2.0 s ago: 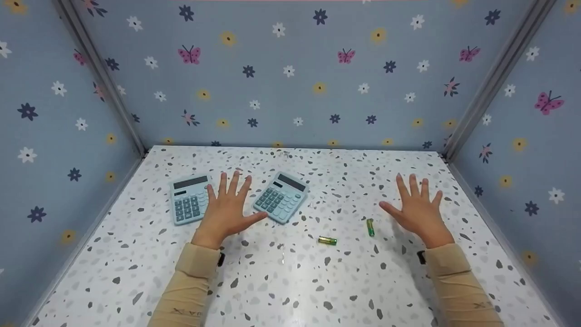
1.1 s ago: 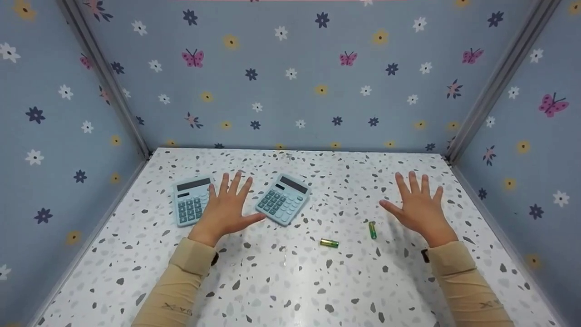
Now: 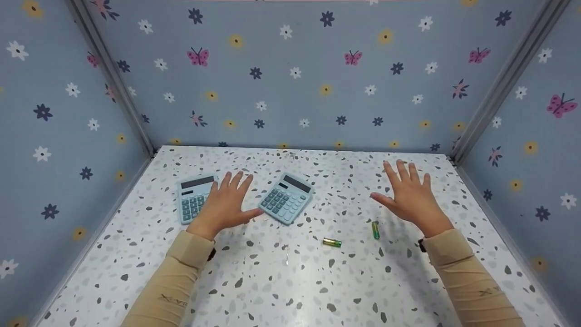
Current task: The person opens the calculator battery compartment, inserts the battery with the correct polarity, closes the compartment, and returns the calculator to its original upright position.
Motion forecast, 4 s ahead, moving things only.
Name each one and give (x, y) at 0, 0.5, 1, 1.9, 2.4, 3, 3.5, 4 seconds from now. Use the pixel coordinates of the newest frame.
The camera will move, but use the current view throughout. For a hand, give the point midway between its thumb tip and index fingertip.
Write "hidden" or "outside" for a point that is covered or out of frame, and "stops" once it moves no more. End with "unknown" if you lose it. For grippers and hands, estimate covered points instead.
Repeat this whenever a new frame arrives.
left hand: (250, 189) (251, 187) (255, 185) (263, 182) (268, 181) (263, 183) (260, 189) (260, 192)
right hand: (372, 174) (360, 172) (349, 171) (326, 167) (319, 166) (313, 169) (310, 174) (308, 180)

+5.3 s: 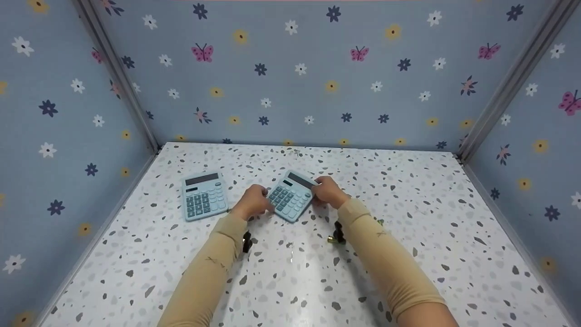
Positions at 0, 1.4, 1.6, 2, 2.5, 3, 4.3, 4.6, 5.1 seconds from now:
light blue calculator: (291, 195) (305, 174) (308, 172) (316, 170) (322, 172) (328, 179) (331, 201) (332, 202) (335, 206)
left hand: (264, 196) (277, 172) (279, 170) (285, 169) (290, 170) (295, 176) (298, 195) (301, 196) (308, 207)
right hand: (306, 185) (322, 163) (325, 162) (334, 162) (341, 163) (348, 169) (351, 190) (352, 191) (354, 195)

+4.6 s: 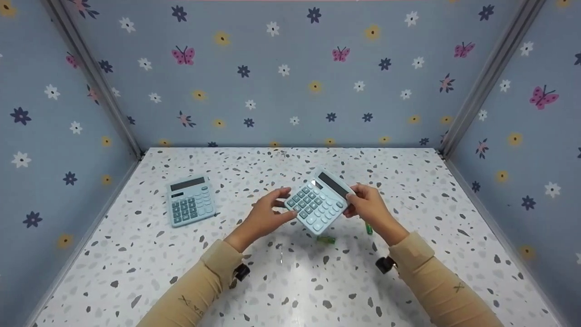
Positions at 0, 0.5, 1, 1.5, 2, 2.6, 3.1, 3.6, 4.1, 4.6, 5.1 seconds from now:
light blue calculator: (320, 202) (322, 206) (326, 207) (324, 208) (321, 203) (315, 192) (309, 189) (308, 196) (308, 201) stops
left hand: (288, 197) (296, 207) (302, 207) (301, 208) (299, 204) (296, 195) (291, 191) (292, 196) (293, 198) stops
right hand: (339, 190) (340, 193) (340, 197) (338, 199) (337, 188) (340, 173) (330, 180) (320, 192) stops

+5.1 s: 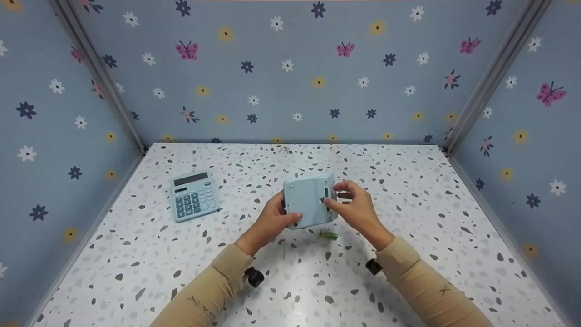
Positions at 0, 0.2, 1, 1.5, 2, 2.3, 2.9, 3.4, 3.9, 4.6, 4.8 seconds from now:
light blue calculator: (310, 201) (310, 201) (310, 200) (307, 198) (303, 196) stops
small light blue battery cover: (330, 193) (332, 193) (330, 194) (338, 184) (350, 178) (357, 179) (377, 186) (387, 194) (393, 203) (394, 210) (394, 211)
left hand: (294, 197) (296, 197) (295, 194) (292, 193) (287, 192) stops
right hand: (322, 191) (321, 188) (321, 191) (329, 180) (342, 174) (350, 174) (370, 181) (380, 190) (385, 201) (386, 207) (386, 208)

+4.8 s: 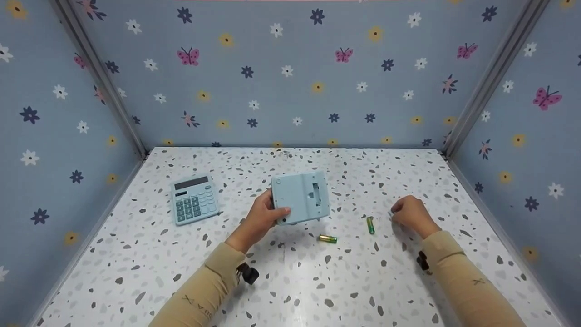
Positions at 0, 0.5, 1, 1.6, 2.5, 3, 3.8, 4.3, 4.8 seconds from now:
green and gold battery: (370, 225) (370, 225) (370, 225) (371, 226) (371, 212) (369, 199) (358, 200) (353, 197) (346, 197)
right hand: (385, 211) (382, 204) (369, 208) (361, 219) (361, 207) (360, 195) (351, 193) (345, 194) (338, 189)

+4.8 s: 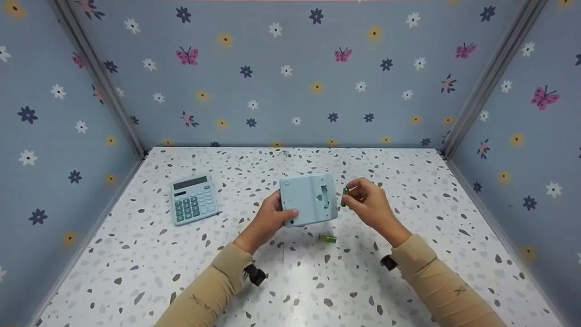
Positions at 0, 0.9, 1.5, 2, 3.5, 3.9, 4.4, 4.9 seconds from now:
green and gold battery: (345, 196) (333, 199) (332, 203) (332, 201) (332, 199) (327, 197) stops
right hand: (338, 189) (329, 192) (328, 190) (330, 183) (336, 182) (347, 179) (360, 180) (368, 185)

